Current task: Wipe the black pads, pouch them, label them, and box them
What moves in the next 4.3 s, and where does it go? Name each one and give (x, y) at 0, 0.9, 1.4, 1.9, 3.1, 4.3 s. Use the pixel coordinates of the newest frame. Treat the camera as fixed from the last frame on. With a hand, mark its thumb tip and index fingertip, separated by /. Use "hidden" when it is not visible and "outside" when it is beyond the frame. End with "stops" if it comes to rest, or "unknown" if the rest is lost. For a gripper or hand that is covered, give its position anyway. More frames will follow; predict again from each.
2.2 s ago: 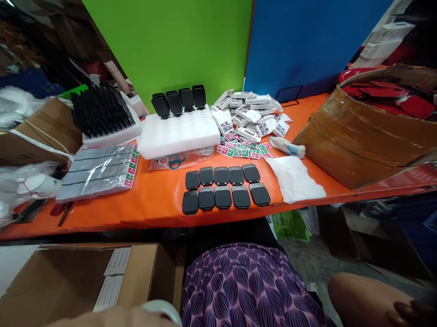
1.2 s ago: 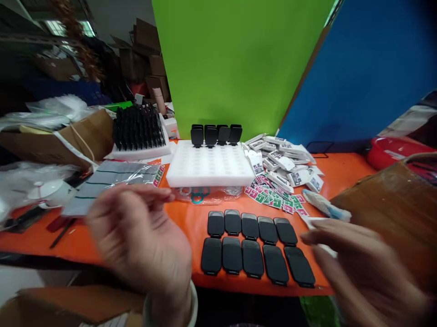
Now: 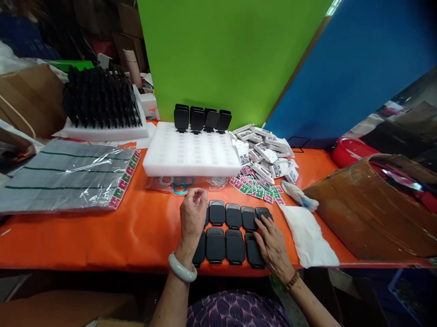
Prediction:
translucent white pouch: hidden hidden hidden (306, 228) (286, 308) outside
left hand: (205, 193)/(204, 194) (213, 233)/(203, 219) (213, 237)/(204, 223) (240, 249)/(231, 231) (267, 288)/(256, 291) (242, 320)/outside
right hand: (255, 234)/(255, 220) (315, 229)/(307, 227) (307, 221)/(302, 221) (312, 225)/(307, 224) (294, 299)/(271, 250) (269, 320)/outside

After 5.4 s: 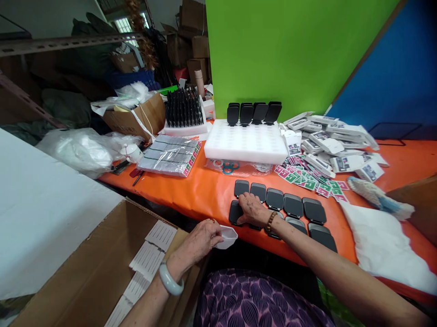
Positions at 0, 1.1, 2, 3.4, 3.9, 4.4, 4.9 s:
black pad: (236, 213) (282, 222) hidden hidden hidden hidden hidden
translucent white pouch: (226, 237) (271, 225) (289, 221) (245, 215) (219, 203) (227, 199) (221, 205)
left hand: (223, 240)/(222, 241) (279, 229)/(278, 237) (278, 207)/(280, 204) (248, 204)/(236, 201) (221, 192)/(215, 190) (236, 198)/(230, 192) (258, 210)/(252, 203)
right hand: (238, 221)/(239, 206) (280, 223)/(282, 223) (296, 205)/(290, 213) (280, 226)/(277, 218) outside/(423, 249) (382, 224)/(373, 223) (382, 226)/(374, 225)

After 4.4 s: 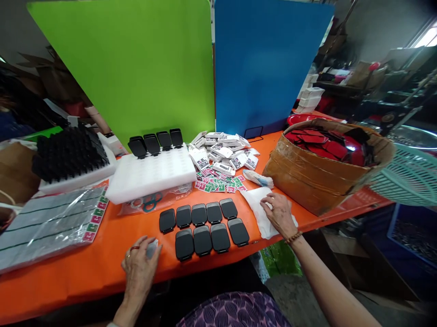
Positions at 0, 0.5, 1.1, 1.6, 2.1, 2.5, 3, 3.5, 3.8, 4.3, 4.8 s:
translucent white pouch: (150, 250) (143, 262) stops
translucent white pouch: hidden (264, 210) (221, 235) (206, 287) (195, 293) (210, 283) (187, 302) (177, 302) (160, 295) (175, 285) (187, 267)
left hand: (157, 244)/(153, 239) (178, 246)/(175, 240) (211, 236)/(215, 227) (203, 264)/(203, 255) (188, 253)/(187, 261) (160, 262)/(162, 281) (176, 269)/(176, 278) (167, 288)/(164, 296) (157, 293)/(157, 295) (165, 291)/(169, 286) (179, 272)/(185, 277)
right hand: (263, 203)/(261, 204) (264, 204)/(262, 205) (234, 240)/(233, 243) (209, 265)/(206, 228) (203, 251)/(209, 262) (207, 250)/(207, 254) (191, 263)/(201, 266) (182, 266)/(187, 259) (185, 255)/(179, 243) (183, 257)/(181, 238) (183, 238)/(186, 229)

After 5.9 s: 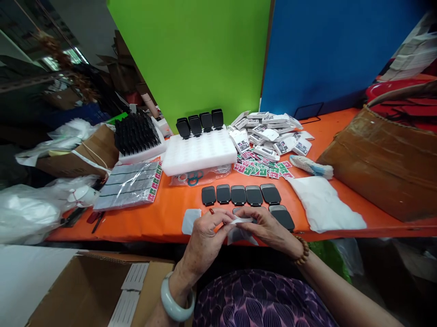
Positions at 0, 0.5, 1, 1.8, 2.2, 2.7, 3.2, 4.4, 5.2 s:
translucent white pouch: (240, 231) (226, 233) (223, 237) (208, 222) (210, 220) stops
translucent white pouch: hidden hidden hidden hidden hidden hidden (315, 197) (267, 251) (258, 250)
left hand: (233, 222)/(237, 226) (228, 238)/(226, 239) (226, 234)/(226, 230) (205, 229)/(199, 218) (211, 233)/(216, 224) (228, 223)/(228, 215) (241, 224)/(242, 216) (256, 234)/(254, 238) (245, 225)/(240, 232)
right hand: (235, 224)/(233, 221) (232, 206)/(231, 210) (227, 237)/(221, 227) (215, 218)/(211, 210) (216, 215)/(215, 205) (330, 199)/(324, 201) (320, 193)/(315, 192) (257, 233)/(255, 223) (259, 227)/(262, 235)

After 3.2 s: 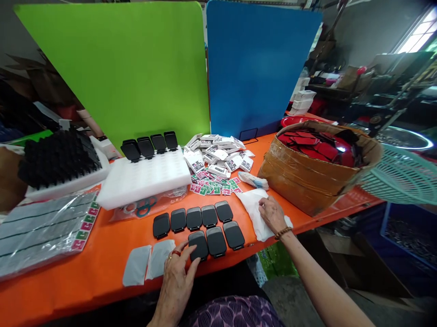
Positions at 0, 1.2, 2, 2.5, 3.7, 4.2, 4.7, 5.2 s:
black pad: (198, 245) (198, 245) (198, 245) (198, 245) (189, 253) (197, 262) hidden hidden
translucent white pouch: (259, 211) (210, 289) (202, 290) (182, 315) (185, 286) (188, 285) (183, 277) (189, 276)
left hand: (195, 258)/(197, 247) (203, 270)/(202, 275) (191, 262)/(188, 272) (183, 280)/(181, 289) (183, 287)/(188, 296) (191, 285)/(194, 292) (172, 269)/(171, 266) (190, 281)/(187, 273)
right hand: (262, 206)/(259, 206) (203, 269)/(203, 256) (206, 260)/(212, 267) (203, 261)/(201, 261) (189, 252)/(192, 241) (195, 273)/(191, 262) (191, 259)/(192, 268) (190, 247)/(191, 249)

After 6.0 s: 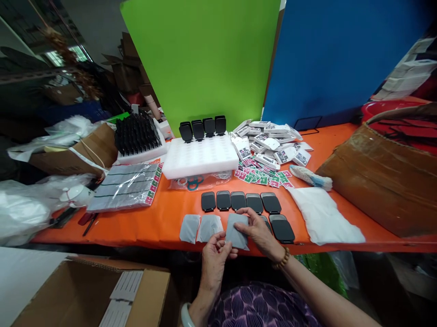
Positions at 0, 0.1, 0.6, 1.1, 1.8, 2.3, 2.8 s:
translucent white pouch: (237, 232) (235, 229) (232, 226) (237, 222) stops
translucent white pouch: hidden hidden hidden hidden (321, 207) (270, 230) (261, 279)
left hand: (234, 239)/(228, 233) (234, 243)/(227, 237) (236, 251)/(229, 243) (254, 251)/(247, 247) (266, 248)/(259, 244) (271, 230)/(267, 226) (264, 243)/(268, 247)
right hand: (235, 224)/(237, 215) (232, 222)/(234, 214) (231, 224)/(232, 212) (322, 203)/(317, 205) (328, 202)/(329, 205) (283, 244)/(283, 251) (269, 245)/(259, 221)

